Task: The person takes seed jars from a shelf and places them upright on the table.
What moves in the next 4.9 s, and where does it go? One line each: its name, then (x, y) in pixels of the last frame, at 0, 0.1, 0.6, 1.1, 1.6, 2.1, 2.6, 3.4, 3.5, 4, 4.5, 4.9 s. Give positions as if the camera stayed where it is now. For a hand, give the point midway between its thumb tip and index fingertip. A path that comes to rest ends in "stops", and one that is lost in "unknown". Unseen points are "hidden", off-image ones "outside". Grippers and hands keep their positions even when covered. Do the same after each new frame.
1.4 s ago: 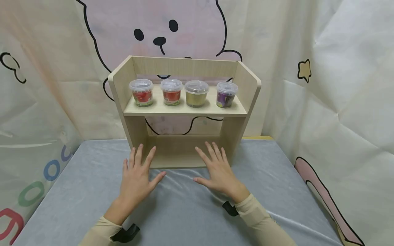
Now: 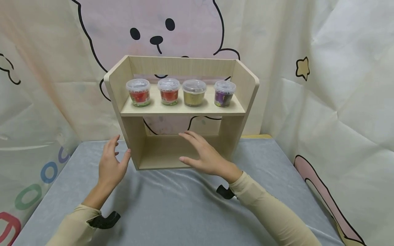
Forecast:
clear seed jar with red label: (139, 92) (139, 92) (139, 92) (139, 92) (139, 92) (139, 92) (138, 91) (137, 92) (137, 92) (137, 95) (137, 97) (138, 102)
left hand: (125, 143) (124, 141) (124, 132) stops
right hand: (182, 147) (180, 145) (171, 138) (161, 120) (150, 97) (142, 91) (141, 84) (140, 84) (140, 84) (138, 86) (137, 89) (138, 94)

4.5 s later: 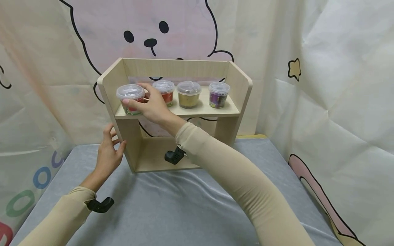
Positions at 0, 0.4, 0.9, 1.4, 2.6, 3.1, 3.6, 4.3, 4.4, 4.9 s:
clear seed jar with red label: (131, 99) (132, 104) (134, 112) (136, 124) (142, 143) (143, 147) (144, 154) (143, 164) (143, 165) (144, 173)
right hand: (132, 91) (133, 96) (135, 106) (139, 118) (144, 139) (145, 144) (146, 151) (144, 162) (144, 164) (145, 171)

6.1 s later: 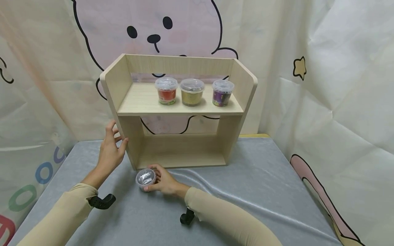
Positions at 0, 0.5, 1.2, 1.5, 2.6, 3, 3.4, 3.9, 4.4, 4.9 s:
right hand: (147, 180) (147, 180) (153, 169) (155, 164) (163, 140) (170, 122) (174, 102) (173, 87) (170, 84) (167, 83)

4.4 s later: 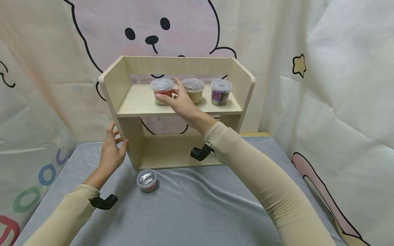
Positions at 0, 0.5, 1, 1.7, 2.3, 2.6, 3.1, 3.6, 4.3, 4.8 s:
clear seed jar with red label: (163, 92) (163, 91) (162, 92) (162, 96) (165, 108) (164, 116) (168, 129) (167, 143) (169, 157) (170, 168)
right hand: (169, 85) (166, 84) (163, 84) (162, 89) (166, 101) (167, 111) (170, 126) (169, 140) (170, 156) (172, 168)

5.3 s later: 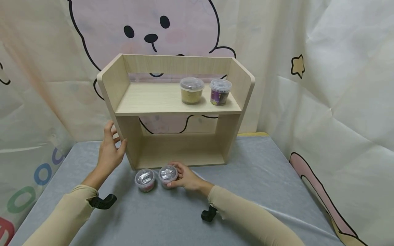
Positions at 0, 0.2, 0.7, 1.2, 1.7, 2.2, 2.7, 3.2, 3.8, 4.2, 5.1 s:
right hand: (170, 176) (169, 177) (169, 177) (174, 169) (182, 154) (192, 130) (206, 97) (201, 84) (196, 81) (195, 82) (192, 84)

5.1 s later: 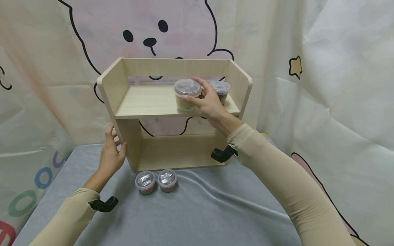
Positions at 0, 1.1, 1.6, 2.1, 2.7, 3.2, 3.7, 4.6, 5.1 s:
clear jar of yellow seeds: (187, 94) (188, 127) (191, 141) (193, 151) (193, 165) (192, 174) stops
right hand: (190, 86) (190, 120) (194, 136) (196, 149) (196, 163) (195, 172) (196, 176) (203, 157) (210, 141)

